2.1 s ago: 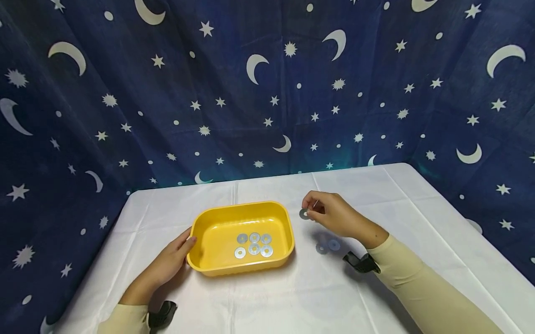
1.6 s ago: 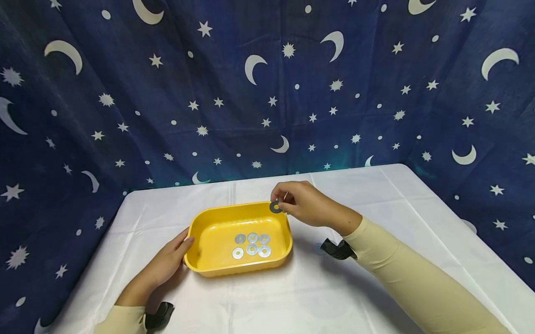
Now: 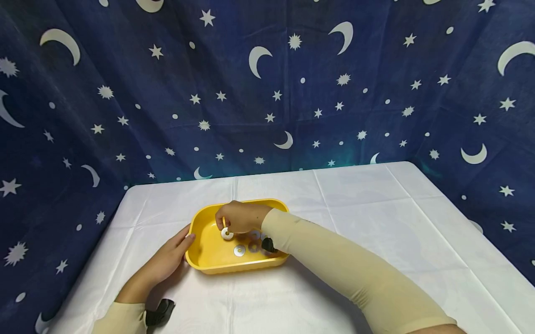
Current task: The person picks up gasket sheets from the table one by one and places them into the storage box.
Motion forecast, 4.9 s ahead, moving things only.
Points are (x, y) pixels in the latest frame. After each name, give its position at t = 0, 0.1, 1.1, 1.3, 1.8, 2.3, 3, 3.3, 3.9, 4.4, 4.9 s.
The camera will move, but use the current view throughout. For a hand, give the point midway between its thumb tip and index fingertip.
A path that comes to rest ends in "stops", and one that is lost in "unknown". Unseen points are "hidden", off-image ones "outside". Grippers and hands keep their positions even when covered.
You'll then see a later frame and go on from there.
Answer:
right hand: (226, 234) (226, 234) (228, 233) (229, 228) (245, 211) (290, 214) (320, 236) (324, 244) (326, 250) stops

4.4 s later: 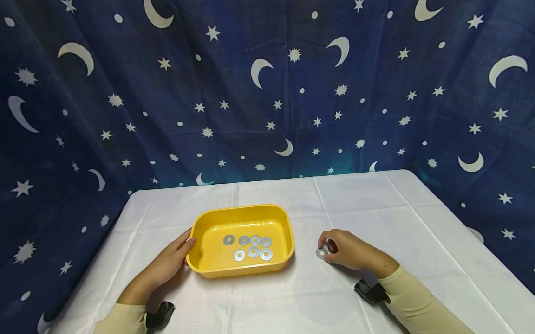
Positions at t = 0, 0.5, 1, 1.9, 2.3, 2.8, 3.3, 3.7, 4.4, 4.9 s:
silver metal washer gasket: (322, 252) (322, 253) (321, 254) (317, 254) (300, 250) (271, 239) (237, 234) (230, 240) (230, 250) (229, 251)
right hand: (325, 255) (326, 254) (325, 255) (319, 253) (301, 247) (270, 238) (235, 232) (229, 239) (229, 250) (227, 247)

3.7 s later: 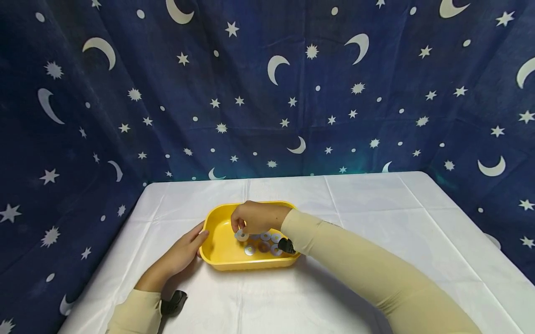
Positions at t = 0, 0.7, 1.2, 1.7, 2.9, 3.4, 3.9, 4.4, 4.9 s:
silver metal washer gasket: (242, 235) (241, 245) stops
right hand: (241, 234) (241, 245) (238, 242) (247, 227) (325, 241) (341, 252) (344, 251) stops

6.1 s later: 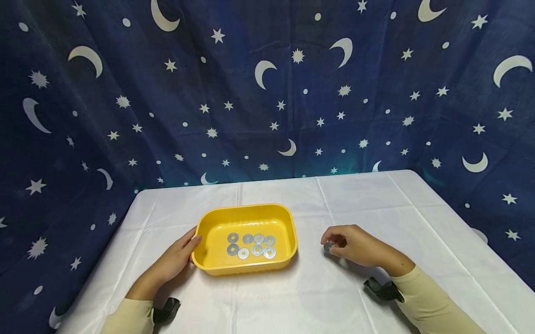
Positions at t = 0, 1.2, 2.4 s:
silver metal washer gasket: (329, 248) (247, 227) (225, 249)
right hand: (329, 251) (245, 230) (224, 253)

